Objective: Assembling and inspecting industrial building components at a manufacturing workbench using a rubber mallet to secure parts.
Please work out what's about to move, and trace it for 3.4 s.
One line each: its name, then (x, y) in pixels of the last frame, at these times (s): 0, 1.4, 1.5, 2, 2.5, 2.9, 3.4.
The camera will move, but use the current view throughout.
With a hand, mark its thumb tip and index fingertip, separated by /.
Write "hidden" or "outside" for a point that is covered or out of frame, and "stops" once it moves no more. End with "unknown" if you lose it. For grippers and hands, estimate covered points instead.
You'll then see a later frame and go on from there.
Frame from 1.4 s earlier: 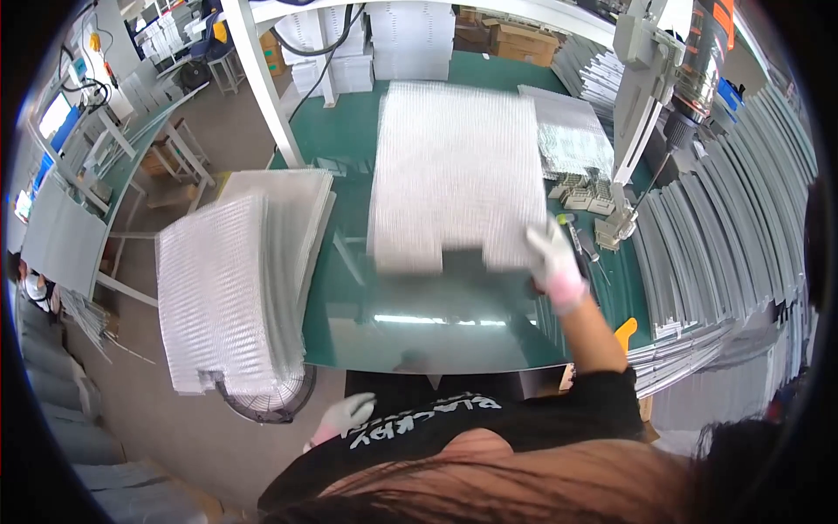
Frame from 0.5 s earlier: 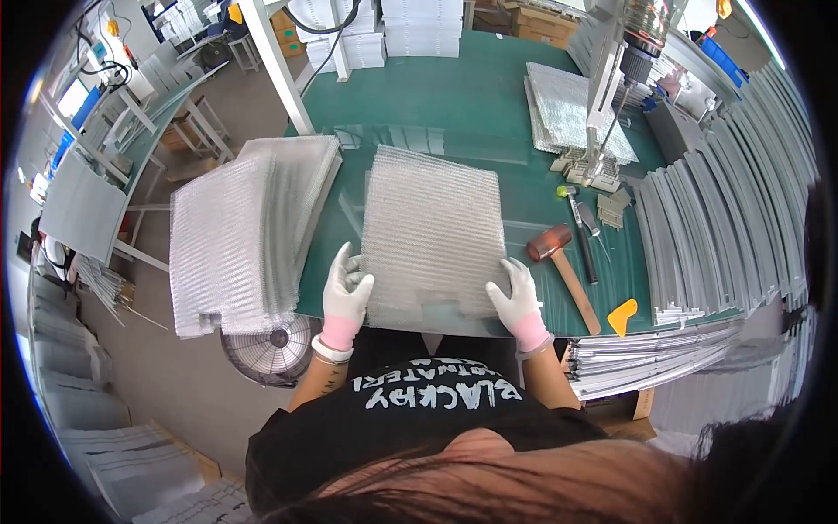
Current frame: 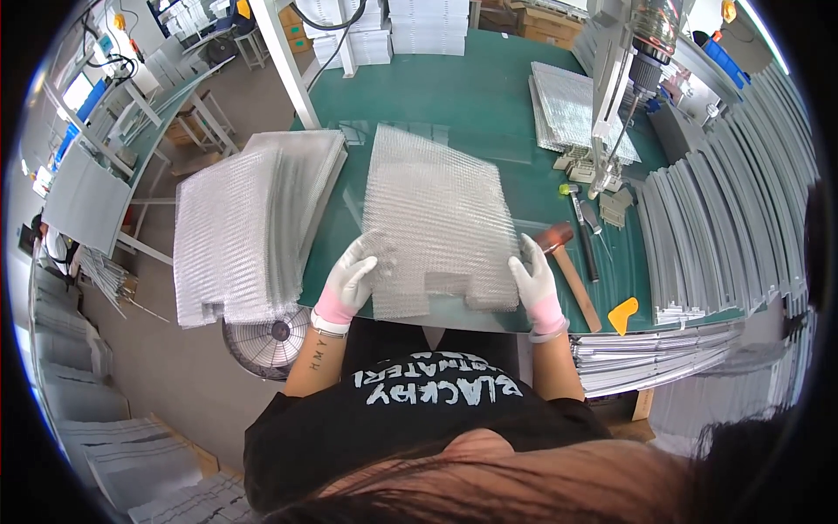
stack of notched metal mesh sheets: (440, 225) (437, 242) stops
single notched metal mesh sheet: hidden hidden (441, 239) (493, 153) (490, 67) (435, 205) (437, 235)
left hand: (373, 260)/(385, 234) (382, 280)/(377, 257) (372, 268)/(369, 246) (403, 277)/(394, 251) (413, 272)/(400, 248) (351, 268)/(362, 240) (394, 279)/(363, 245)
right hand: (509, 261)/(523, 237) (507, 268)/(520, 228) (511, 259)/(521, 223) (581, 174)/(588, 151) (585, 141)/(575, 121) (528, 253)/(535, 216) (510, 270)/(509, 241)

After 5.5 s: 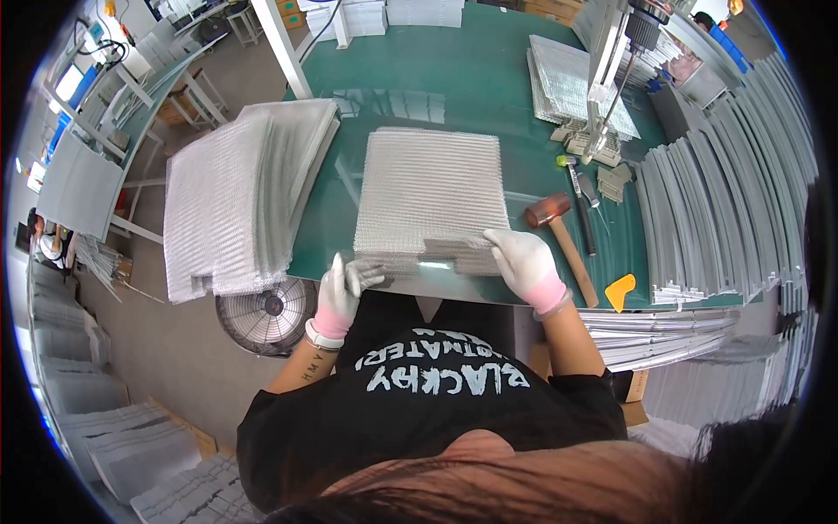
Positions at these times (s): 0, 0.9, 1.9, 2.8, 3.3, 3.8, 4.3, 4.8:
stack of notched metal mesh sheets: (433, 199) (435, 195) (438, 195) (439, 199) (435, 188) (429, 188) (427, 182) (426, 182)
red rubber mallet with wooden handle: (560, 236) (560, 236) (560, 236) (560, 236) (584, 235) (594, 213) (587, 169) (559, 171)
left hand: (332, 254)/(356, 289) (357, 237)/(367, 213) (343, 225)/(372, 212) (385, 210)/(364, 183) (389, 153)/(381, 119) (434, 134)/(420, 103) (486, 184)/(499, 167) (489, 183)/(499, 166)
right hand: (495, 251)/(488, 234) (523, 214)/(502, 200) (494, 236)/(494, 215) (486, 242)/(503, 239) (567, 273)/(577, 246) (554, 254)/(555, 223) (562, 240)/(562, 208) (568, 228)/(564, 194)

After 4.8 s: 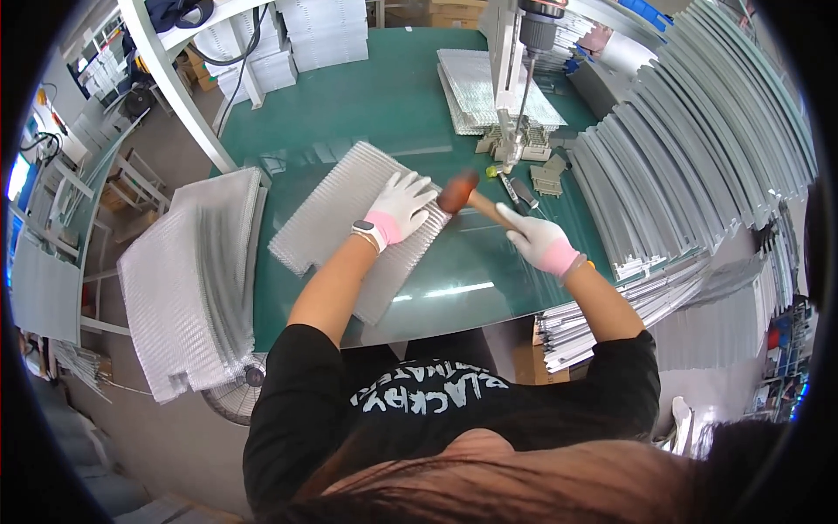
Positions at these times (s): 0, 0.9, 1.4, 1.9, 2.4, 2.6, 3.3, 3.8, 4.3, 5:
stack of notched metal mesh sheets: (363, 228) (357, 231) (363, 226) (365, 224) (352, 225) (330, 234) (366, 228) stops
red rubber mallet with wooden handle: (481, 206) (475, 223) (435, 282) (409, 321) (437, 287) (503, 252) (494, 232) (490, 257) (467, 266) (620, 279)
left hand: (424, 213)/(431, 194) (412, 223)/(414, 211) (409, 233)/(417, 211) (388, 257)/(397, 233) (389, 249)/(389, 223) (354, 228)/(336, 208) (435, 235)/(435, 213) (434, 236)/(439, 216) unknown
right hand: (512, 238)/(500, 206) (501, 275)/(498, 232) (468, 317)/(458, 284) (449, 350)/(437, 318) (467, 332)/(466, 293) (508, 302)/(519, 266) (511, 283)/(516, 247) (519, 292)/(516, 259) (494, 318)/(491, 281) (594, 319)/(605, 310)

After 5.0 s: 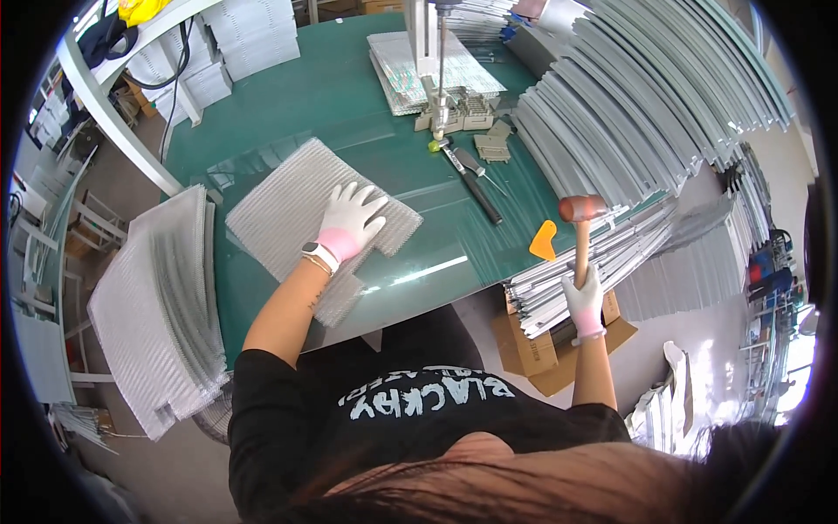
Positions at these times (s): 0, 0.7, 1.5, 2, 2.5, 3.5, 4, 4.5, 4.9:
stack of notched metal mesh sheets: (318, 224) (332, 228) (334, 229) (335, 225) (333, 229) (327, 214) (337, 210) (345, 203) (345, 202)
red rubber mallet with wooden handle: (583, 233) (505, 164) (443, 249) (474, 236) (450, 244) (483, 208) (481, 192) (455, 202) (439, 218)
orange plastic scraper: (543, 240) (519, 207) (531, 207) stops
left hand: (381, 220)/(381, 199) (381, 187)/(363, 164) (391, 246)/(379, 214) (393, 245)/(380, 212) (393, 245)/(379, 213) (388, 224)/(400, 198) (395, 214)/(407, 193) (396, 182)/(402, 164) (394, 188)/(393, 182)
right hand: (563, 277)/(574, 267) (516, 200)/(529, 189) (490, 251)/(483, 229) (497, 255)/(487, 233) (490, 271)/(485, 241) (516, 252)/(517, 220) (487, 246)/(490, 211) (485, 245)/(482, 212) (478, 247)/(467, 217)

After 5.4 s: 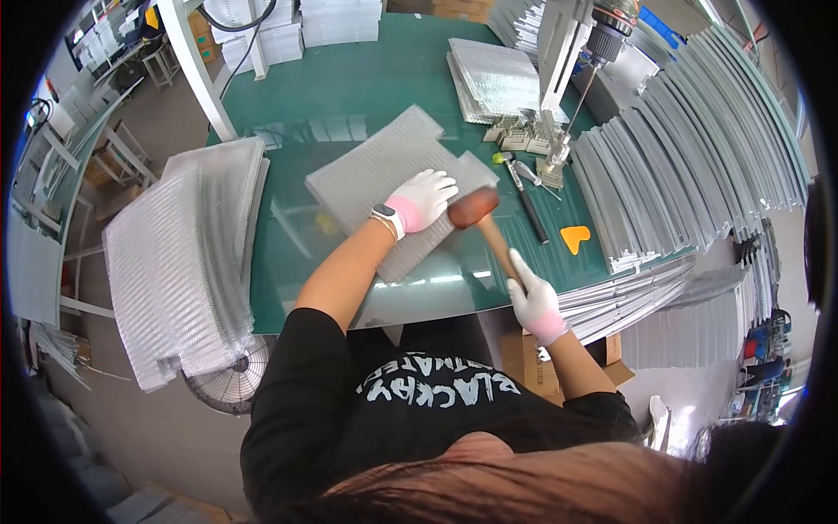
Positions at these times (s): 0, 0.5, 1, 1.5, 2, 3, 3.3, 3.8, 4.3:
stack of notched metal mesh sheets: (399, 190) (408, 187) (404, 188) (397, 176) (377, 207) (383, 190) stops
red rubber mallet with wooden handle: (488, 231) (504, 256) (455, 263) (458, 258) (546, 214) (476, 249) (480, 242) (458, 277) (504, 234)
left hand: (446, 203)/(455, 192) (431, 218)/(440, 206) (433, 216)/(442, 204) (435, 196)/(440, 182) (424, 177)/(407, 153) (452, 191)/(458, 176) (456, 194)/(453, 181) (443, 213)/(451, 197) (446, 225)/(448, 196)
right hand: (507, 286)/(508, 254) (496, 306)/(500, 273) (491, 310)/(491, 275) (485, 312)/(486, 278) (543, 276)/(558, 241) (515, 285)/(509, 251) (515, 273)/(511, 243) (501, 316)/(498, 283) (525, 284)/(531, 250)

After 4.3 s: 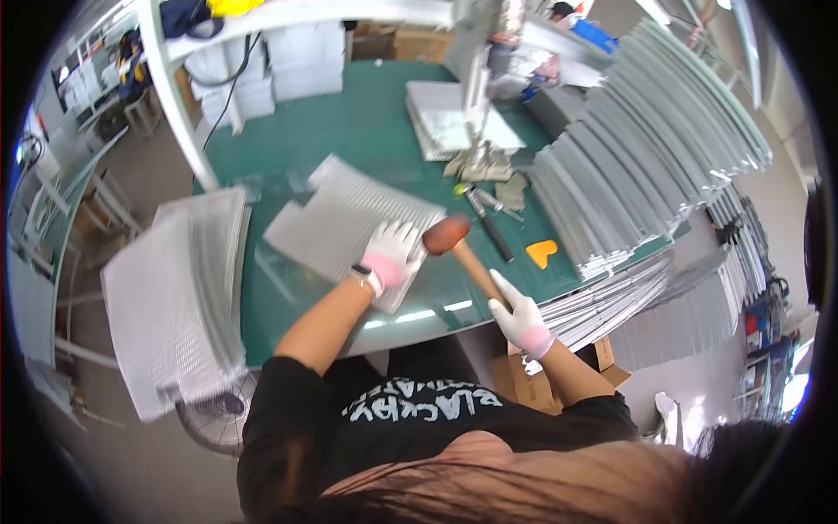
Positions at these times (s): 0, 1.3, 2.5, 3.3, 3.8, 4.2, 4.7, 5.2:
stack of notched metal mesh sheets: (354, 229) (352, 265) (361, 316) (379, 336) (387, 322) (260, 265) (162, 321) (175, 306)
red rubber mallet with wooden handle: (465, 257) (532, 11) (532, 11) (532, 11) (532, 11) hidden hidden hidden
left hand: (414, 258)/(412, 231) (392, 312)/(395, 302) (308, 378)/(302, 346) (334, 381)/(331, 358) (344, 384)/(339, 369) (232, 394)/(213, 365) (132, 365)/(117, 351) (119, 356)/(142, 346)
right hand: (493, 300)/(493, 268) (476, 188)/(476, 166) (444, 327)/(420, 311) (465, 299)/(462, 292) (454, 342)/(446, 331) (414, 301)/(392, 268) (203, 329)/(200, 323) (225, 309)/(243, 292)

